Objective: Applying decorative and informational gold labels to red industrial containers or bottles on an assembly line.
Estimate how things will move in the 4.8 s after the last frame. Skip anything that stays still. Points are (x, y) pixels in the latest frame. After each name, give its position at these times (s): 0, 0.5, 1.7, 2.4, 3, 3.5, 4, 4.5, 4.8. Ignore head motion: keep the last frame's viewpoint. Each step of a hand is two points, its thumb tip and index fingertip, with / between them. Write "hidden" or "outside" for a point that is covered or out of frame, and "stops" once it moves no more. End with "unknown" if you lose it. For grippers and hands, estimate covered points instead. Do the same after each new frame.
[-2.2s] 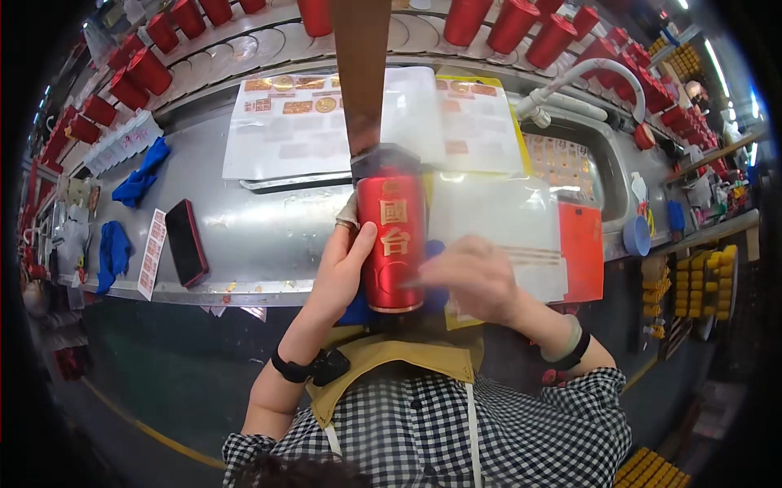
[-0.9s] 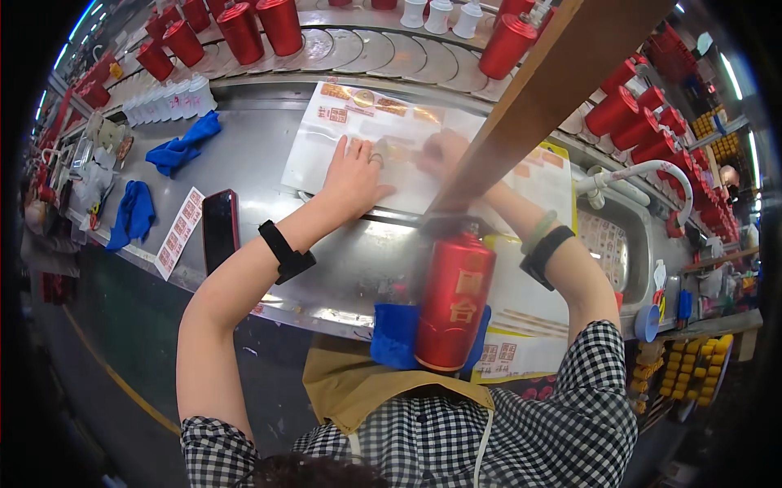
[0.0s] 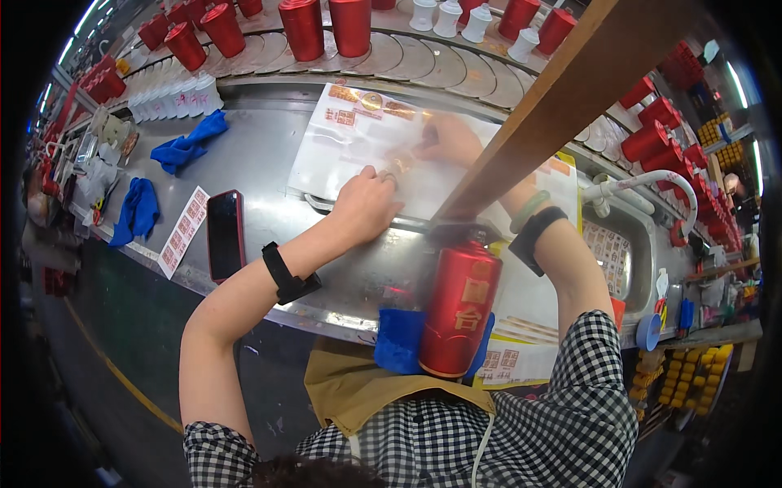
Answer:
gold label strip with round emblem: (401, 162) (404, 152) (587, 248) (574, 284) (454, 366) (438, 353) (442, 352) stops
black scraper card: hidden hidden hidden (602, 309) (524, 350) (495, 344) stops
left hand: (395, 208)/(384, 188) (398, 183)/(376, 162) (335, 263)/(323, 215) (554, 282)/(559, 245) (413, 337)/(413, 284) (392, 319)/(398, 286) (406, 331)/(406, 289) (412, 331)/(410, 289) (413, 331)/(411, 289)
right hand: (420, 154)/(431, 139) (421, 151)/(430, 137) (600, 249)/(604, 247) (580, 291)/(584, 272) (490, 349)/(490, 343) (465, 341)/(470, 338) (469, 341)/(470, 339) stops

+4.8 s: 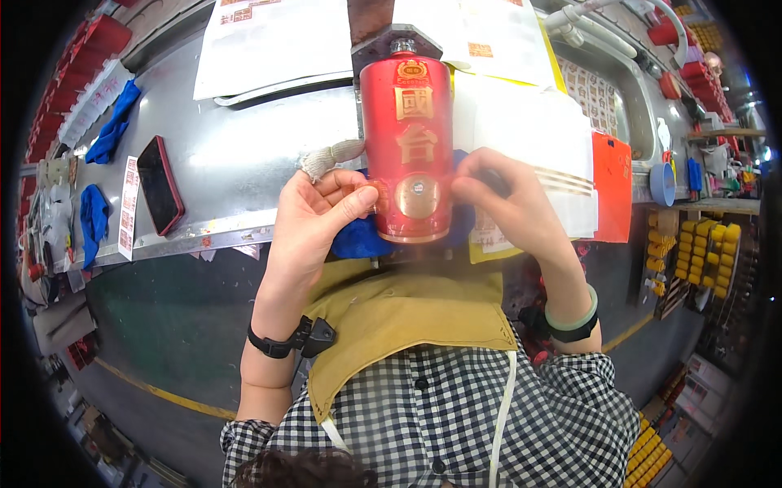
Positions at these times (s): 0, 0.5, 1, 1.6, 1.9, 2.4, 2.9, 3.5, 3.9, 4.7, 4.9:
red bottle with gold characters: (408, 144) (408, 144) (408, 144) (408, 144) (408, 144) (408, 144) (408, 144) (428, 134) (434, 140) stops
black scraper card: (492, 183) (495, 179) (499, 179) (496, 179) (498, 177) (503, 177) (503, 174) (511, 178) (515, 181) (493, 188) (504, 180)
left hand: (371, 191)/(358, 144) (374, 190)/(360, 143) (373, 187)/(360, 145) (373, 187)/(360, 145) (374, 186)/(361, 144) (378, 186)/(364, 144) (381, 183)/(361, 136) (374, 167)/(357, 121) (431, 203)/(374, 116) (414, 209)/(371, 116) (415, 211)/(372, 113)
right hand: (453, 183)/(454, 185) (456, 181)/(457, 181) (458, 180)/(458, 182) (458, 179)/(458, 182) (458, 180)/(460, 181) (464, 180)/(465, 183) (469, 177)/(475, 165) (469, 194)/(455, 175) (475, 183)/(485, 149) (448, 205)/(459, 151) (496, 173)/(500, 130)

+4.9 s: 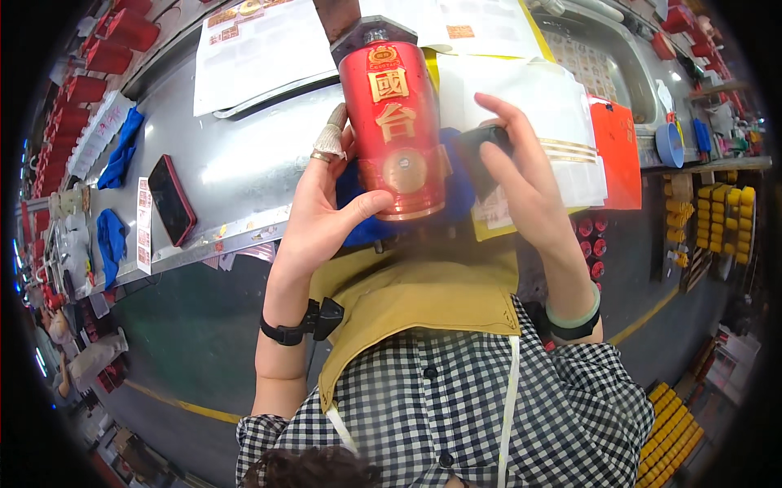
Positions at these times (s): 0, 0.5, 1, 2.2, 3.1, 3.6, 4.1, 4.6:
gold label strip with round emblem: (404, 170) (409, 172) (387, 175) (403, 174) stops
black scraper card: (484, 156) (426, 245) (503, 154) (482, 179) (480, 171) stops
left hand: (397, 197)/(348, 108) (395, 241)/(375, 149) (406, 207)/(361, 135) (339, 169)/(343, 111) (389, 175)/(350, 102) (387, 175)/(349, 103) (394, 179)/(349, 103) (396, 177)/(348, 105)
right hand: (473, 150)/(474, 106) (470, 239)/(459, 230) (452, 156)/(466, 121) (468, 172)/(470, 154) (446, 167)/(465, 150) stops

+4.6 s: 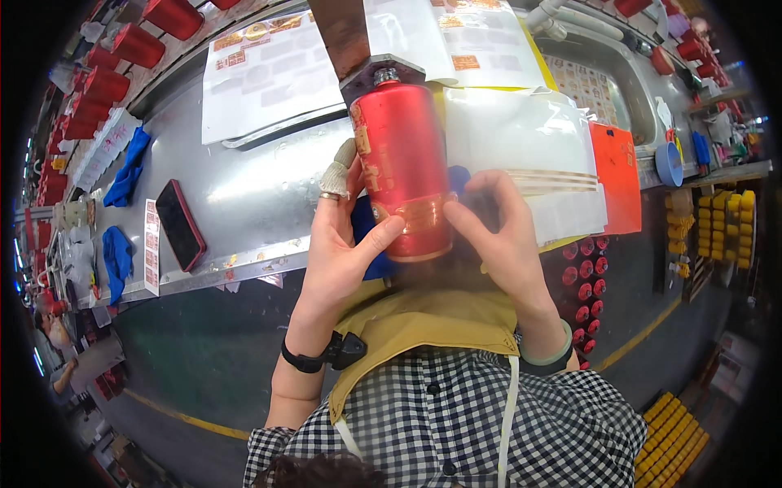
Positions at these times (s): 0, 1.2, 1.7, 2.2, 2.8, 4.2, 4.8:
gold label strip with round emblem: (413, 216) (406, 215) (398, 218) (396, 219) (402, 219) (395, 214) (395, 215)
black scraper card: (480, 207) (465, 199) (470, 160) (429, 212) (495, 216) (473, 240) (470, 241)
left hand: (404, 219)/(356, 144) (402, 218)/(357, 143) (422, 217)/(364, 149) (439, 259)/(358, 171) (430, 262)/(382, 179) (429, 215)/(359, 128) (428, 217)/(359, 132)
right hand: (447, 207)/(465, 189) (472, 198)/(472, 176) (478, 173)/(466, 157) (464, 222)/(451, 209) (500, 204)/(493, 189) (434, 235)/(457, 222) (430, 236)/(454, 224)

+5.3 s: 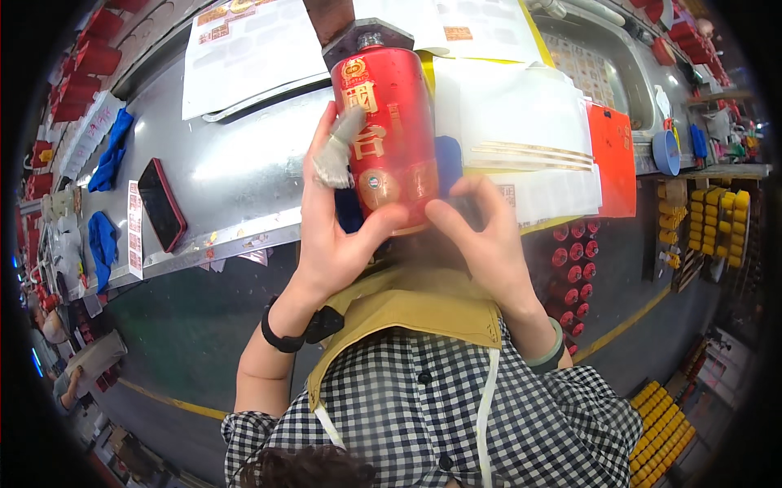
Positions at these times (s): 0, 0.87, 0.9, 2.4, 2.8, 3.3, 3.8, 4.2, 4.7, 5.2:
gold label strip with round emblem: (380, 188) (380, 189) (380, 189) (382, 189) (398, 186) (424, 181) (420, 184) (412, 184) (403, 183) (382, 190)
black scraper card: (466, 210) (462, 201) (462, 202) (479, 184) (433, 211) (471, 183) (461, 193) (421, 186) (463, 181) (466, 176)
left hand: (415, 209)/(365, 114) (405, 218)/(346, 122) (405, 218)/(346, 122) (403, 239)/(366, 192) (401, 215)/(347, 153) (415, 233)/(342, 140) (370, 222)/(339, 158) (405, 217)/(351, 145) (387, 196)/(353, 139) (342, 187)/(322, 136)
right hand: (426, 205)/(448, 195) (426, 210)/(453, 179) (426, 210)/(452, 178) (465, 196)/(467, 165) (442, 256)/(425, 239) (471, 173)/(470, 146) (442, 188)/(439, 165) (419, 182)/(414, 160) (456, 158)/(451, 141) (419, 181)/(434, 164)

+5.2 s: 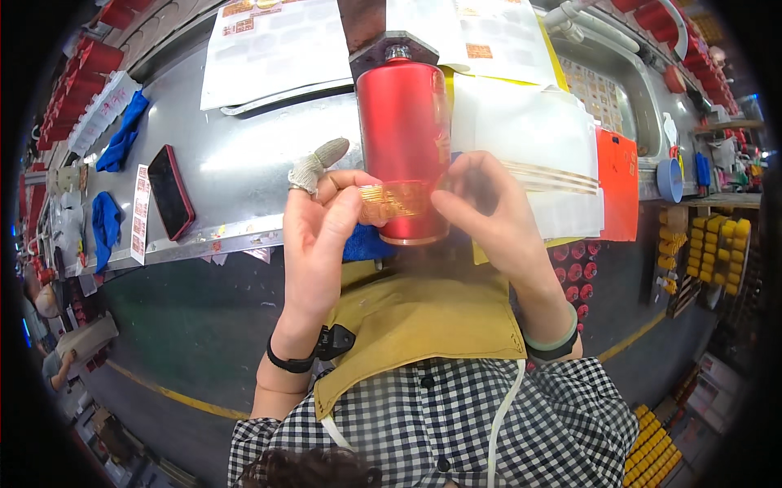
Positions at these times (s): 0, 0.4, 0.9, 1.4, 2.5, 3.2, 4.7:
gold label strip with round emblem: (397, 199) (401, 200) (402, 199) (402, 200) (411, 197) (411, 199) (426, 192)
black scraper card: (479, 192) (476, 190) (478, 191) (474, 191) (488, 184) (472, 184) (464, 105)
left hand: (360, 193)/(343, 141) (377, 199)/(347, 147) (375, 197)/(352, 150) (377, 195)/(357, 170) (442, 260)/(369, 145) (381, 186)/(370, 135) (413, 241)/(370, 167)
right hand: (434, 194)/(448, 177) (431, 195)/(450, 180) (432, 197)/(448, 179) (424, 204)/(448, 179) (439, 185)/(465, 176) (431, 192)/(456, 180) (475, 107)/(466, 82)

